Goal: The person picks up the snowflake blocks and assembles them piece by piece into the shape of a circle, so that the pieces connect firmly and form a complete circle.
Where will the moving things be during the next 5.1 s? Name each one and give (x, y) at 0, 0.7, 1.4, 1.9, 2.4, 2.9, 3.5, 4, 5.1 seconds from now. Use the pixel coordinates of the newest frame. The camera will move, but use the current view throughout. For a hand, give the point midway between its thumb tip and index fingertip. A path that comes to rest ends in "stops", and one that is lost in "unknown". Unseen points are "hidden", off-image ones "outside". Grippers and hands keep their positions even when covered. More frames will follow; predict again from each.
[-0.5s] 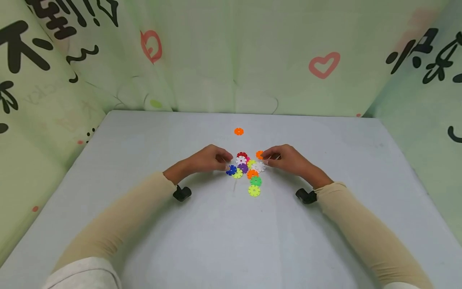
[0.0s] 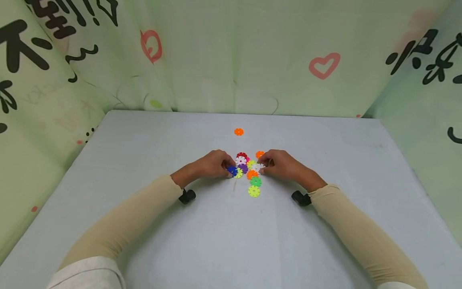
blue snowflake block: (232, 171) (239, 164) (241, 162) (243, 164) (241, 163) (240, 161) (241, 160) (242, 156) (238, 160)
white snowflake block: (260, 167) (259, 163) (254, 159) (251, 159) (249, 159) (248, 158) (247, 158) (247, 154) (244, 157)
white snowflake block: (256, 168) (256, 168) (256, 168) (256, 168) (256, 168) (256, 168) (256, 168) (256, 168) (257, 155)
left hand: (240, 171) (246, 163) (248, 159) (249, 160) (247, 159) (247, 158) (247, 157) (248, 153) (249, 158)
right hand: (265, 168) (264, 161) (259, 159) (258, 159) (258, 161) (257, 161) (255, 161) (256, 156) (262, 153)

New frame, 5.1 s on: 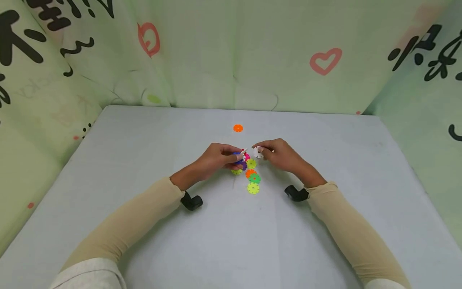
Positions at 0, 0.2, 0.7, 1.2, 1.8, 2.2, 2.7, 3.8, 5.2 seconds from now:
blue snowflake block: (238, 157) (238, 157) (237, 159) (236, 159) (235, 162) (233, 165) (226, 166) (225, 166) (227, 171)
white snowflake block: (244, 154) (244, 154) (244, 156) (243, 154) (241, 157) (239, 159) (231, 160) (231, 159) hidden
white snowflake block: (257, 153) (255, 151) (253, 149) (250, 149) (248, 150) (246, 152) (237, 153) (237, 155) (238, 158)
yellow snowflake block: (251, 163) (251, 163) (251, 163) (251, 163) (251, 163) (251, 163) (251, 163) (249, 154) (244, 154)
right hand: (262, 150) (261, 147) (259, 146) (256, 147) (254, 148) (255, 151) (258, 158) (256, 154) (252, 156)

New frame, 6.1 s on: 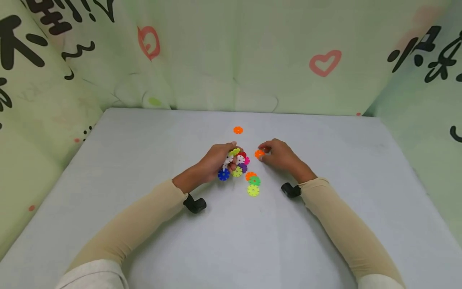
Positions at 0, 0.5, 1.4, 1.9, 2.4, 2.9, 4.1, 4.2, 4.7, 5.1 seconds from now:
white snowflake block: (229, 159) (229, 158) (231, 161) (233, 164) (234, 163) (232, 166) (224, 165) stops
yellow snowflake block: (235, 152) (236, 151) (239, 155) (240, 158) (241, 157) (238, 160) (227, 158) stops
orange snowflake block: (259, 154) (260, 152) (247, 150) (248, 151) (249, 151) (245, 154) (234, 153) stops
left hand: (245, 147) (247, 149) (248, 154) (250, 156) (250, 155) (248, 157) (238, 150) stops
right hand: (265, 153) (267, 151) (255, 148) (254, 148) (255, 150) (250, 152) (248, 168) (247, 168) (247, 168) (249, 165)

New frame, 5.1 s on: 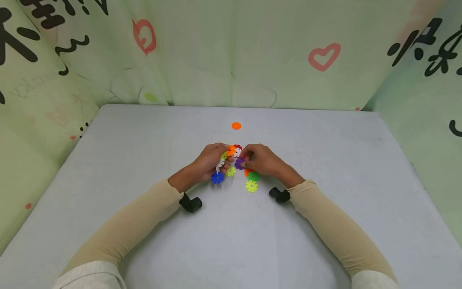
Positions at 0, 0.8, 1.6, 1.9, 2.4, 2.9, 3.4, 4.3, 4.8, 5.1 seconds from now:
blue snowflake block: (217, 177) (216, 179) (217, 181) (216, 183) (219, 187) (224, 187) stops
white snowflake block: (218, 169) (218, 171) (218, 172) (217, 175) (216, 179) (220, 179) stops
white snowflake block: (221, 162) (221, 164) (223, 166) (221, 168) (215, 171) (217, 171) stops
yellow snowflake block: (224, 156) (226, 158) (227, 161) (225, 160) (218, 162) (219, 165) stops
orange snowflake block: (231, 150) (232, 153) (232, 156) (231, 156) (223, 155) (225, 158) stops
purple snowflake block: (240, 163) (242, 151) (239, 153) (238, 152) (230, 151) stops
right hand: (248, 162) (251, 152) (249, 156) (248, 155) (247, 151) (245, 153) (250, 145) stops

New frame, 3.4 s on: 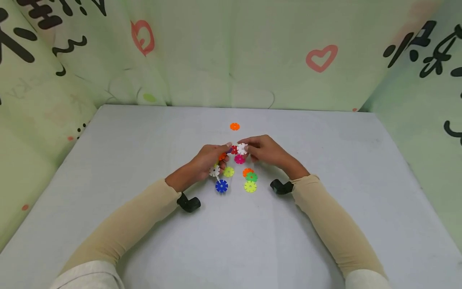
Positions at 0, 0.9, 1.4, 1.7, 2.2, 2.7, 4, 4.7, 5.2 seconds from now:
blue snowflake block: (222, 186) (223, 188) (224, 188) (225, 186) (228, 188) (228, 184) (234, 190) stops
white snowflake block: (218, 179) (219, 180) (220, 180) (221, 179) (223, 181) (223, 177) (227, 184) stops
white snowflake block: (214, 171) (217, 172) (217, 172) (218, 171) (220, 174) (218, 170) (219, 179) stops
white snowflake block: (242, 149) (238, 151) (238, 149) (239, 149) (239, 150) (237, 144) (228, 150) stops
pink snowflake block: (240, 159) (240, 159) (240, 159) (240, 159) (240, 159) (240, 159) (242, 156) (240, 149) (239, 149)
right hand: (248, 146) (244, 147) (246, 147) (246, 147) (247, 147) (247, 143) (249, 157) (248, 149) (247, 152)

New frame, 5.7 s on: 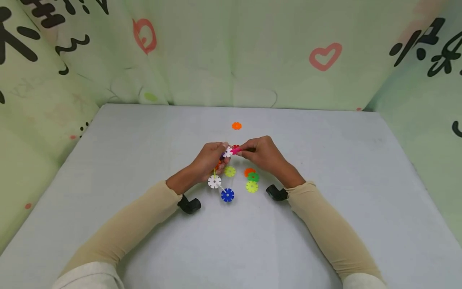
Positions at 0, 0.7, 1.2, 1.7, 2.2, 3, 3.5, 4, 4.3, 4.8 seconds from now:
blue snowflake block: (227, 195) (236, 197) (244, 190) (247, 190) (245, 193) (248, 198) (248, 196) (247, 199) stops
white snowflake block: (221, 189) (230, 190) (236, 189) (239, 190) (237, 191) (240, 196) (240, 194) (239, 197) (240, 195) (237, 198)
white snowflake block: (214, 181) (223, 184) (227, 186) (229, 187) (228, 189) (231, 193) (231, 191) (229, 194) stops
yellow snowflake block: (215, 173) (222, 174) (222, 178) (224, 179) (222, 181) (226, 185) (226, 183) (224, 186) (225, 185) (222, 188)
orange snowflake block: (219, 165) (224, 167) (219, 170) (221, 172) (219, 174) (223, 176) (223, 175) (220, 178) (221, 177) (219, 180)
purple snowflake block: (222, 157) (229, 159) (220, 161) (224, 164) (222, 166) (227, 168) (225, 167) (224, 168) (223, 168) (219, 170)
white snowflake block: (228, 152) (234, 153) (223, 153) (226, 158) (225, 160) (230, 162) (229, 160) (228, 163) (226, 162) (223, 164)
pink snowflake block: (236, 150) (241, 151) (230, 149) (232, 153) hidden hidden (234, 152) (231, 154) (229, 156) (226, 158)
green snowflake block: (253, 177) (253, 177) (254, 178) (252, 174) (254, 166) (247, 150) (242, 149) (241, 152) (239, 149) (234, 151)
left hand: (237, 148) (241, 149) (235, 144) (243, 149) (241, 150) (247, 155) (244, 153) (244, 155) (241, 152) (238, 152)
right hand: (244, 153) (248, 153) (255, 170) (258, 172) (259, 167) (254, 147) (250, 147) (248, 150) (249, 149) (254, 170)

